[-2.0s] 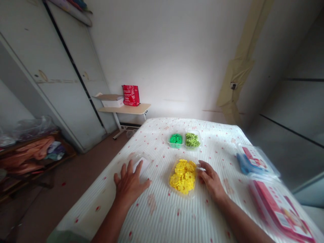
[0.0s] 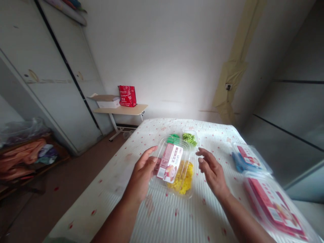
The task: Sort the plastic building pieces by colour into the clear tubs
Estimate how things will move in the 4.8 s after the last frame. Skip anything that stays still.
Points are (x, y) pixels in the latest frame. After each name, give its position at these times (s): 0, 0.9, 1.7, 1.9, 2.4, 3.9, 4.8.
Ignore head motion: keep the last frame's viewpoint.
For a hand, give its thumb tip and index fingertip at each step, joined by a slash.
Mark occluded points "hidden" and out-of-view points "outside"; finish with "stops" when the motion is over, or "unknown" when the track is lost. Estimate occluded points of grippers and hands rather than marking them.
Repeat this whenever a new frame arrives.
clear lid with pink label: (170, 163) (181, 172) stops
left hand: (157, 158)/(156, 148) (172, 164)/(172, 159) (178, 154)/(175, 156) (178, 154)/(176, 156) (177, 154)/(175, 156) (171, 165)/(170, 164) (171, 184)/(170, 164)
right hand: (201, 159)/(198, 151) (196, 164)/(194, 159) (195, 158)/(199, 165) (195, 158)/(199, 165) (194, 158)/(198, 166) (191, 177)/(194, 182) (190, 192)/(192, 199)

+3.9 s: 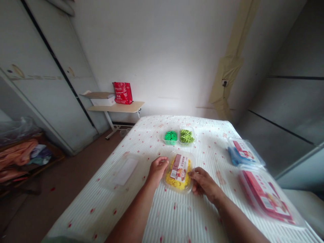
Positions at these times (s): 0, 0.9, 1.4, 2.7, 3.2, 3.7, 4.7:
clear tub of yellow pieces: (179, 174) (179, 174) (179, 174) (178, 173) (199, 152) (228, 124) (229, 133)
clear lid with pink label: (179, 169) (179, 168) (179, 169) (179, 169) (201, 147) (229, 120) (230, 130)
left hand: (169, 161)/(168, 160) (170, 180)/(169, 160) (171, 180)/(169, 160) (170, 179)/(167, 159) (166, 172)/(165, 159) (164, 170)/(164, 160) (164, 168)/(165, 161)
right hand: (189, 171)/(192, 176) (188, 186)/(190, 192) (188, 188)/(189, 194) (189, 181)/(190, 183) (213, 157)/(214, 159) (238, 126)/(238, 128) (234, 117)/(237, 118)

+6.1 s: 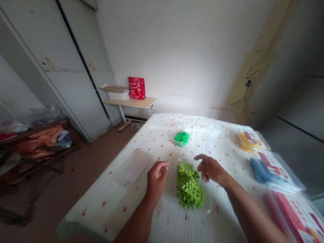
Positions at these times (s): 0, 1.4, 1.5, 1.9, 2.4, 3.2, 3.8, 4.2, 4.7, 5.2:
clear tub of lime-green pieces: (190, 187) (188, 192) (188, 192) (188, 192) (188, 192) (188, 192) (188, 193) (188, 189) (193, 184) (193, 185)
plain clear lid: (133, 168) (139, 167) (140, 166) (157, 165) (192, 190) (190, 189) (190, 190) (189, 186) (194, 181) (194, 182)
left hand: (167, 167)/(169, 165) (143, 174)/(139, 157) (142, 173)/(139, 156) (152, 174)/(159, 154) (178, 173)/(179, 166) (178, 173)/(176, 168) (179, 175)/(178, 169) (181, 172)/(181, 166) (187, 167)/(188, 161) (187, 168)/(187, 161)
right hand: (198, 169)/(194, 162) (205, 167)/(202, 167) (205, 167)/(202, 168) (208, 163)/(204, 160) (203, 171)/(199, 162) (201, 175)/(197, 171) (201, 176)/(203, 180) (203, 175)/(204, 181) (206, 161)/(209, 166) (206, 163)/(211, 168)

